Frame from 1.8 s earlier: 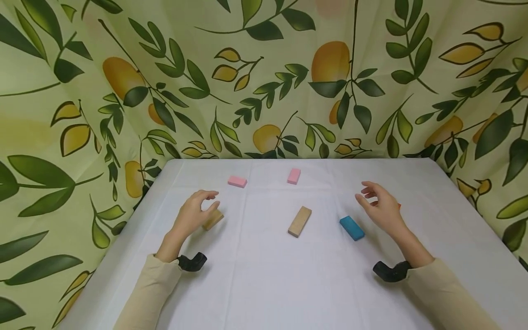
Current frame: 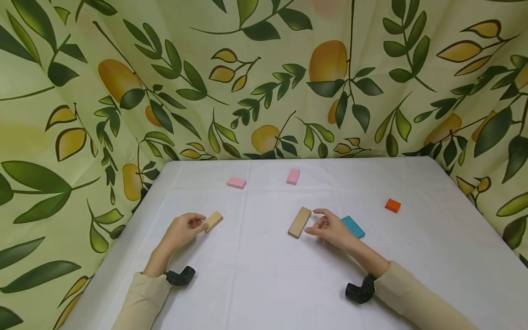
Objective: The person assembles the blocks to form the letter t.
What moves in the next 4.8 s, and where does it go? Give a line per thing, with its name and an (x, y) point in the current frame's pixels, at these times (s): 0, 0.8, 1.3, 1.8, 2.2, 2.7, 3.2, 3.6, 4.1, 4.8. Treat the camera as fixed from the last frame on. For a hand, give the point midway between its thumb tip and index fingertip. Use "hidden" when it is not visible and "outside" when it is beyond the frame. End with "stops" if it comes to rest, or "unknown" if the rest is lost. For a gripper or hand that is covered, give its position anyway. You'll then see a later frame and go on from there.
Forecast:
short wooden block: (213, 221) (212, 221) (213, 221) (214, 218) (219, 217) (227, 217) (234, 215) (239, 214) (248, 212) (260, 210)
left hand: (206, 225) (206, 230) (206, 229) (207, 226) (212, 224) (221, 223) (227, 220) (234, 219) (243, 216) (255, 214)
right hand: (313, 222) (308, 224) (307, 225) (308, 224) (307, 224) (302, 225) (301, 224) (301, 223) (302, 222) (304, 227)

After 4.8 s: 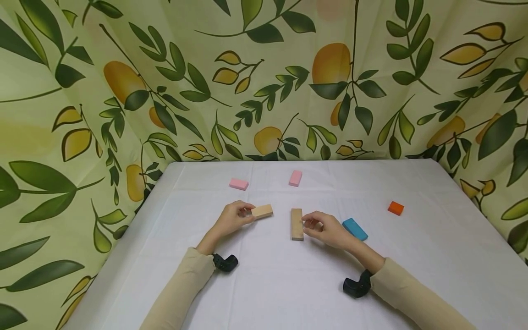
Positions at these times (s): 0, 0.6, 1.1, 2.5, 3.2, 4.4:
short wooden block: (262, 212) (268, 210) (272, 209) (278, 204) (282, 204) (286, 205)
left hand: (257, 215) (263, 213) (267, 210) (273, 206) (278, 205) (281, 206)
right hand: (307, 228) (304, 236) (304, 239) stops

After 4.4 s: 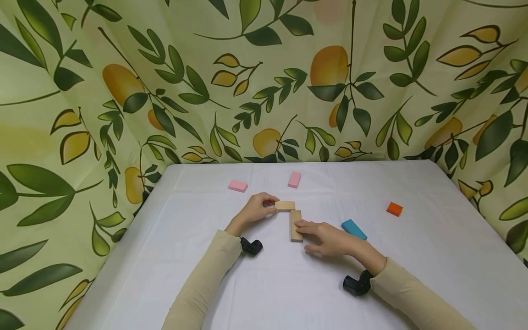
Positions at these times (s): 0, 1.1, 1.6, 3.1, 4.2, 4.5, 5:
left hand: (280, 207) (281, 208) (280, 207) (288, 216) unknown
right hand: (304, 242) (305, 239) (304, 238) (306, 208) (303, 193) (302, 188) (300, 182)

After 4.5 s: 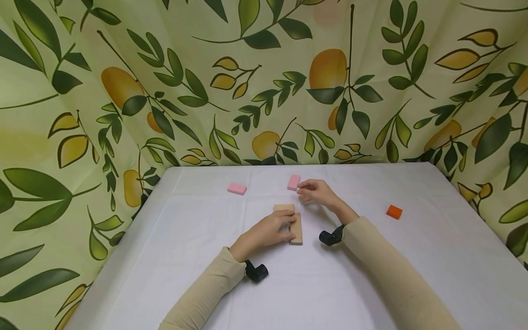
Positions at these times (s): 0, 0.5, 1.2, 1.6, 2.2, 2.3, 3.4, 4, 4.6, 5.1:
pink block: (294, 182) (294, 182) (294, 182) (293, 182) (293, 183) (293, 183) (293, 183) (297, 186) (299, 187) (302, 192)

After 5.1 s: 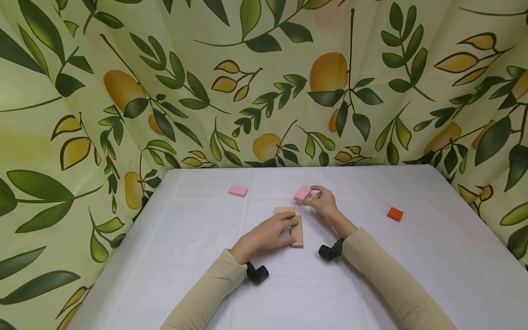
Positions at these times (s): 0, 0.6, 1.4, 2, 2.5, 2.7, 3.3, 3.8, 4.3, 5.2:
pink block: (303, 193) (305, 198) (306, 204) stops
right hand: (309, 195) (311, 200) (313, 206) stops

